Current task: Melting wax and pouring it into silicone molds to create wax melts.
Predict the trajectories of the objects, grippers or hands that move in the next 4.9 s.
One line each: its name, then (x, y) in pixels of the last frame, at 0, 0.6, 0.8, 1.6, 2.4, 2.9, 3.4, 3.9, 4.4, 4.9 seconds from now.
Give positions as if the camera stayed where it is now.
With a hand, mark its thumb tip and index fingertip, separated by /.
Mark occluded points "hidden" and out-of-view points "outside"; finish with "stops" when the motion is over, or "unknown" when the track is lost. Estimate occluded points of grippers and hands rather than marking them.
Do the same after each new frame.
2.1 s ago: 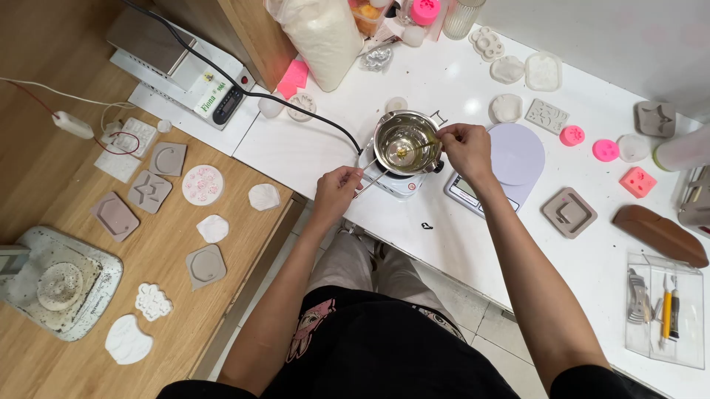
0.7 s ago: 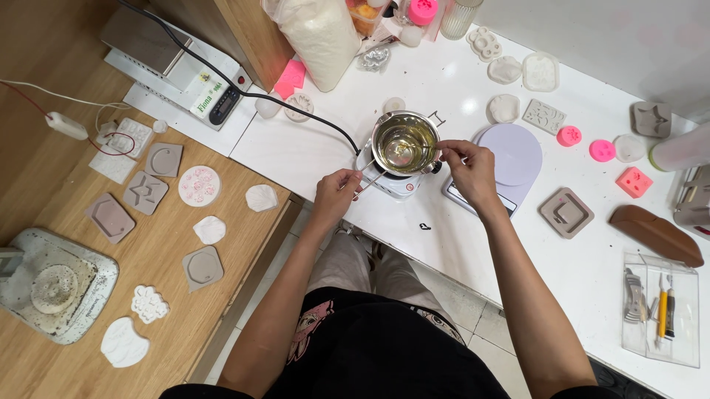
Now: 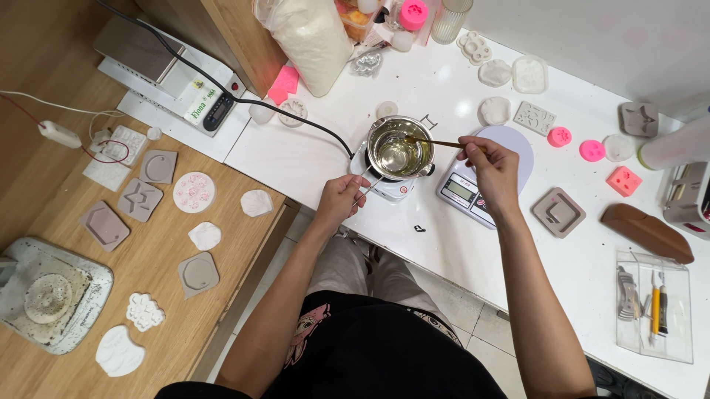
steel melting pot with wire handle: (399, 149) (413, 135) (414, 134) (431, 137) (467, 147) (486, 147) (483, 156) (474, 155) (461, 166) (413, 165)
gold stirring spoon: (434, 142) (439, 146) (438, 144) (457, 157) stops
left hand: (356, 179)/(369, 186) (361, 176)/(374, 190) (362, 176)/(374, 190) (373, 178)/(388, 188) (398, 183)/(409, 197) (418, 188)/(425, 203) (413, 198)/(427, 210) (405, 195)/(418, 208) (400, 207)/(410, 220) (360, 213)/(373, 223)
right hand: (468, 147)/(460, 138) (471, 145)/(464, 139) (471, 146)/(465, 137) (584, 225)/(557, 231) (614, 327)/(603, 305) (610, 320)/(605, 302) (577, 283)/(574, 265) outside (584, 231)/(548, 226) (563, 160)/(537, 146)

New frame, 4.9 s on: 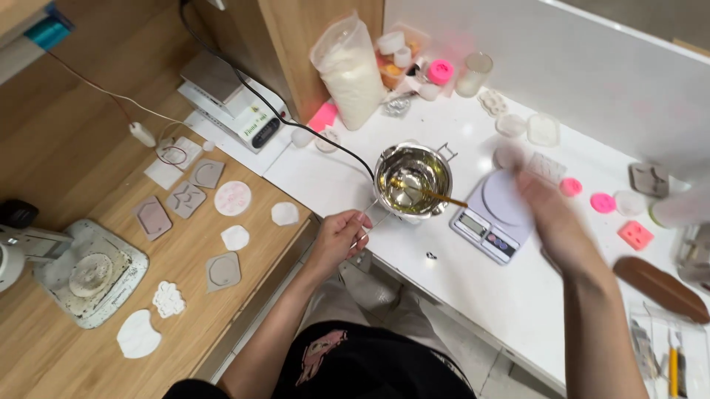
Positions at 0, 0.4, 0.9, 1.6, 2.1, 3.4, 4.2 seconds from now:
steel melting pot with wire handle: (413, 181) (401, 181) (410, 185) (421, 197) (420, 192) (379, 165) (309, 158)
gold stirring spoon: (432, 195) (432, 195) (429, 204) (449, 208) (437, 197) stops
left hand: (361, 216)/(372, 228) (351, 218)/(360, 231) (350, 220)/(361, 234) (358, 229)/(368, 246) (357, 224)/(368, 241) (324, 206)/(338, 217) (259, 206)/(273, 214)
right hand: (527, 173)/(517, 171) (464, 230)/(438, 228) (456, 220)/(472, 194) (476, 204)/(470, 196) (512, 199)/(470, 177) (444, 240)/(455, 226) (455, 209)/(446, 215)

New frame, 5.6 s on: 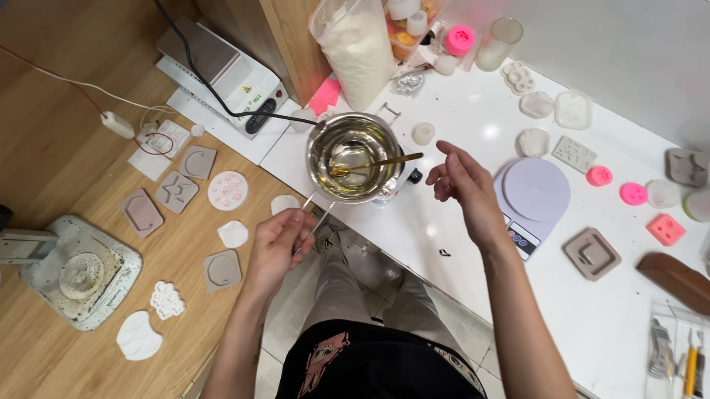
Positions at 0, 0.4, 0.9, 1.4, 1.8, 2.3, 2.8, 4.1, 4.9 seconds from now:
steel melting pot with wire handle: (354, 157) (419, 181) (432, 190) (429, 194) (432, 195) (432, 195) (434, 195) (441, 183) (450, 189)
gold stirring spoon: (377, 164) (431, 185) (460, 210) (450, 211) (463, 194) (461, 195) (461, 194) (469, 201) (469, 201)
left hand: (296, 214)/(311, 222) (355, 228)/(368, 243) (364, 235)/(377, 252) (362, 236)/(374, 253) (362, 238)/(374, 255) (362, 238)/(375, 255) (363, 238)/(377, 256) (384, 224)/(394, 239) (391, 227)/(400, 243)
right hand: (450, 152)/(438, 146) (472, 180)/(472, 169) (504, 204)/(486, 200) (496, 202)/(479, 200) (515, 195)/(496, 189) (512, 203)/(495, 197) (511, 196)/(495, 192) (534, 214)/(491, 203) (509, 216)/(478, 206)

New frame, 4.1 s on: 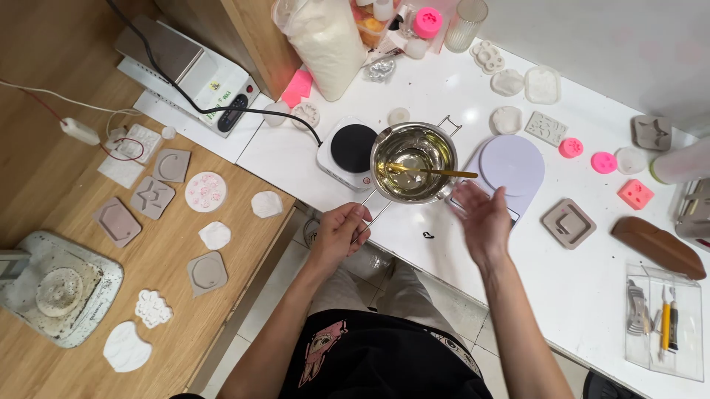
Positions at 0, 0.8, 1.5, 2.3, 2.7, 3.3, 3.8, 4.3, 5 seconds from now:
steel melting pot with wire handle: (413, 163) (424, 168) (426, 171) (428, 179) (431, 179) (432, 127) (356, 165) (196, 225) (18, 318)
lavender digital kitchen scale: (503, 177) (503, 177) (511, 176) (516, 177) (517, 178) (500, 208) stops
left hand: (360, 207)/(371, 221) (367, 209)/(377, 224) (379, 207)/(387, 219) (390, 212)/(397, 221) (393, 213)/(400, 223) (381, 167)/(390, 181) (317, 209)/(327, 222) (187, 274)/(199, 287) (66, 363)/(88, 369)
right hand: (505, 187)/(465, 180) (485, 192)/(454, 185) (458, 215)/(461, 195) (489, 230)/(495, 208) (487, 228)/(499, 208) (507, 218)/(507, 227) (460, 225)/(458, 225) (384, 234)/(374, 229) (324, 204)/(317, 207)

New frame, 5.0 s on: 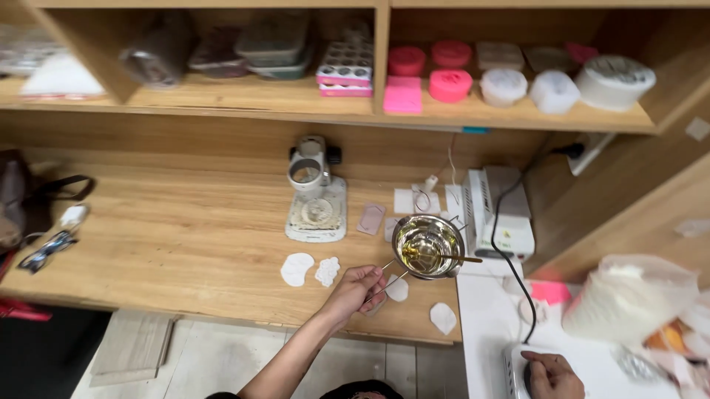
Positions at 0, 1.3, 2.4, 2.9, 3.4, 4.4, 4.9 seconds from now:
steel melting pot with wire handle: (427, 246) (363, 257) (585, 364) (580, 364) (599, 395) stops
left hand: (379, 271)/(383, 287) (329, 278)/(336, 294) (497, 340)/(496, 355) (502, 337)/(495, 348) (485, 294)/(479, 296) (51, 146)/(62, 148) outside
right hand: (538, 368)/(526, 361) (486, 281)/(484, 276) outside outside outside (285, 227)/(280, 223) unknown

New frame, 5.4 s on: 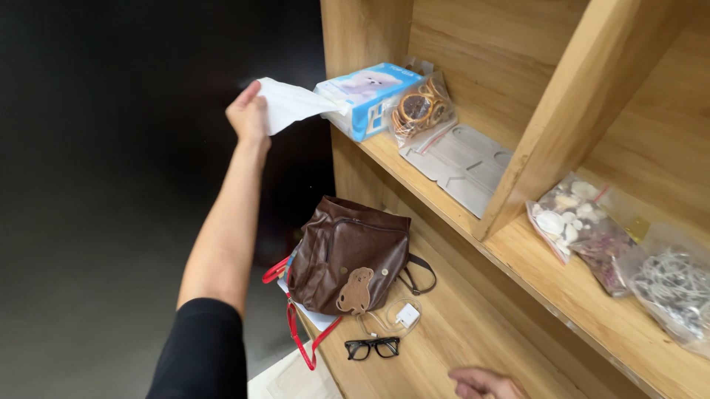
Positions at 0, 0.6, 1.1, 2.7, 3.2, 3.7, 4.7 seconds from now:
white paper tissue: (291, 104) (554, 309) hidden hidden hidden hidden hidden
left hand: (266, 100)/(261, 85) (494, 309)/(485, 251) outside unknown
right hand: (454, 381)/(448, 370) (521, 324)/(508, 298) outside unknown

